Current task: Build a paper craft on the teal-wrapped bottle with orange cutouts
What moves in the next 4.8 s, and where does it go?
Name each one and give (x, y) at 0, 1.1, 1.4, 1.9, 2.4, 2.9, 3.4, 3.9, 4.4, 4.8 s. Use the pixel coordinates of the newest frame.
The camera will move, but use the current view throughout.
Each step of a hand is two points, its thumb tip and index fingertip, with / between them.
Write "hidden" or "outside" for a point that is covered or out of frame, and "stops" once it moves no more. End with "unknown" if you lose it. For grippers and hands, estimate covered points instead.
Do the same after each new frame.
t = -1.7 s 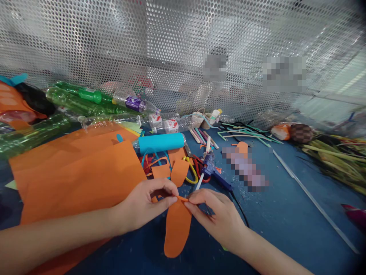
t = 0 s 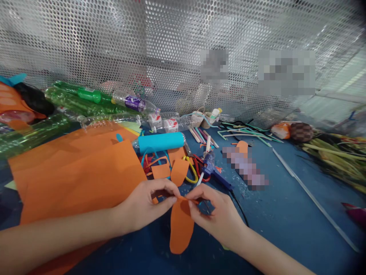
orange paper wing cutout with folded tab: (181, 225) (167, 209) (171, 210) (177, 206) (177, 210) (179, 214) (175, 222) (176, 214) (166, 207) (175, 217)
left hand: (174, 198)/(180, 198) (172, 186)/(172, 184) (172, 186)/(172, 186) (171, 189)/(174, 187) (172, 193)/(174, 192) (172, 190)/(173, 188) (175, 201)/(179, 201) (175, 194)/(175, 195) (173, 184)/(172, 183) (176, 191)/(171, 188)
right hand: (195, 202)/(189, 201) (190, 201)/(184, 197) (191, 198)/(185, 193) (196, 194)/(189, 191) (191, 195)/(190, 197) (193, 193)/(190, 194) (184, 204)/(183, 203) (189, 198)/(184, 198) (188, 202)/(179, 190) (192, 197)/(183, 192)

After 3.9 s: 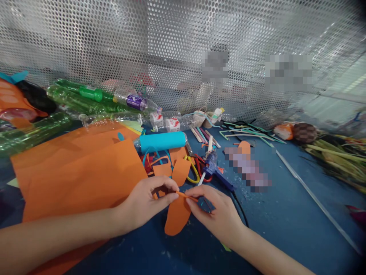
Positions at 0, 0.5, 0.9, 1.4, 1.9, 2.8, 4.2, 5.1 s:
orange paper wing cutout with folded tab: (178, 215) (168, 207) (177, 218) (176, 218) (175, 211) (175, 213) (177, 216) (172, 211)
left hand: (177, 194)/(177, 195) (175, 184)/(173, 183) (178, 192)/(173, 188) (176, 192)/(175, 192) (176, 190)/(176, 190) (175, 190)/(176, 191) (176, 199)/(179, 200) (175, 185)/(176, 181)
right hand: (191, 199)/(186, 198) (190, 202)/(181, 191) (194, 197)/(185, 192) (192, 197)/(187, 196) (191, 199)/(188, 198) (193, 197)/(186, 193) (187, 204)/(186, 200) (192, 204)/(183, 191)

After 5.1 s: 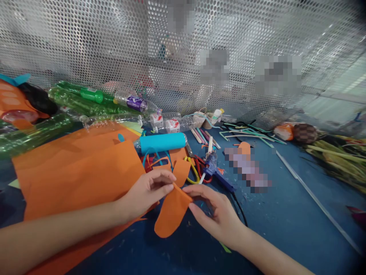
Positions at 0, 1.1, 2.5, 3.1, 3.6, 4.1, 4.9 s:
orange paper wing cutout with folded tab: (172, 212) (174, 198) (170, 222) stops
teal-wrapped plastic bottle with propeller: (162, 143) (162, 143) (161, 142) (163, 126) (169, 137) (167, 83) (190, 136)
dark blue hot glue gun: (212, 167) (212, 167) (212, 167) (212, 168) (212, 166) (216, 165) (204, 178)
large orange paper sheet: (82, 194) (82, 194) (82, 194) (92, 197) (93, 183) (91, 171) (86, 170)
left hand: (174, 186)/(176, 182) (180, 193)/(188, 197) (140, 152)/(147, 134) (140, 137)/(145, 120) (143, 136)/(151, 126) (150, 114)/(137, 89) (167, 152)/(171, 131)
right hand: (192, 204)/(183, 192) (190, 200)/(187, 192) (186, 202)/(177, 204) (219, 180)/(217, 165) (216, 175)/(216, 172) (216, 174)/(216, 170) (204, 186)/(203, 175)

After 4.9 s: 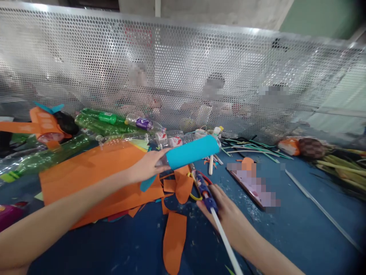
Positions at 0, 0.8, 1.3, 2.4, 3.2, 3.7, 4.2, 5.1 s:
teal-wrapped plastic bottle with propeller: (190, 153) (193, 173) (191, 170) stops
dark blue hot glue gun: (205, 192) (195, 213) (194, 215) (196, 211) (192, 209) (192, 212) (198, 206) (197, 207)
left hand: (171, 168)/(174, 148) (168, 182)/(172, 160) (171, 183)/(174, 165) (171, 184)/(175, 164) (170, 183)/(175, 163) (171, 184)/(174, 163) (170, 182)/(174, 163) (168, 182)/(174, 163)
right hand: (206, 201)/(205, 190) (192, 220)/(193, 216) (191, 221)/(189, 215) (191, 216)/(191, 203) (192, 212)/(189, 212) (190, 213)/(190, 213) (198, 207)/(193, 212) (198, 212)/(193, 207)

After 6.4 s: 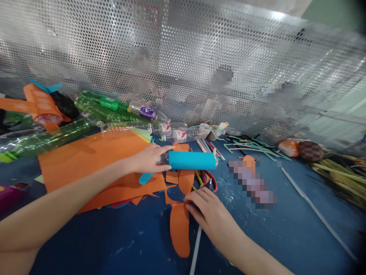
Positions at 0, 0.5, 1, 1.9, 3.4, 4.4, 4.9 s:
orange paper wing cutout with folded tab: (180, 228) (178, 182) (177, 180) (179, 177) (179, 179) (158, 134) (167, 151)
teal-wrapped plastic bottle with propeller: (190, 160) (190, 158) (190, 157) (187, 157) (190, 159) (170, 154) (154, 166)
left hand: (171, 167)/(175, 148) (168, 163)/(176, 149) (169, 162)/(176, 150) (173, 164)/(178, 150) (164, 165)/(176, 143) (176, 149)/(178, 147) (157, 168)/(161, 157)
right hand: (190, 204)/(185, 207) (188, 167)/(187, 168) (188, 165)/(192, 168) (187, 161)/(185, 146) (208, 167)/(202, 150) (173, 187)/(181, 176) (222, 188)/(229, 195)

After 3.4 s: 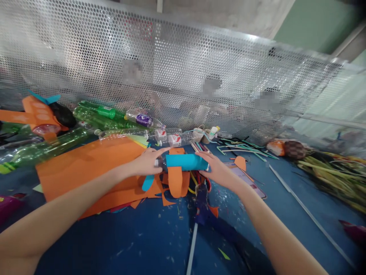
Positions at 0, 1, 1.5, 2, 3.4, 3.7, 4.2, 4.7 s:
orange paper wing cutout with folded tab: (175, 181) (154, 139) (163, 155) (163, 150) hidden hidden hidden hidden
teal-wrapped plastic bottle with propeller: (185, 162) (166, 158) (151, 170) stops
dark blue hot glue gun: (203, 208) (203, 208) (203, 208) (203, 208) (178, 203) (176, 202) (182, 196) (176, 200)
left hand: (160, 168)/(171, 148) (170, 153)/(172, 151) (154, 171)/(157, 161) (157, 171)/(159, 154) (157, 170)/(169, 154) stops
right hand: (202, 169)/(195, 153) (169, 187)/(176, 177) (214, 187)/(220, 192) (219, 231)/(212, 213) (178, 210)/(177, 204) (178, 211)/(178, 206) (183, 205)/(183, 202) (179, 208)/(179, 207)

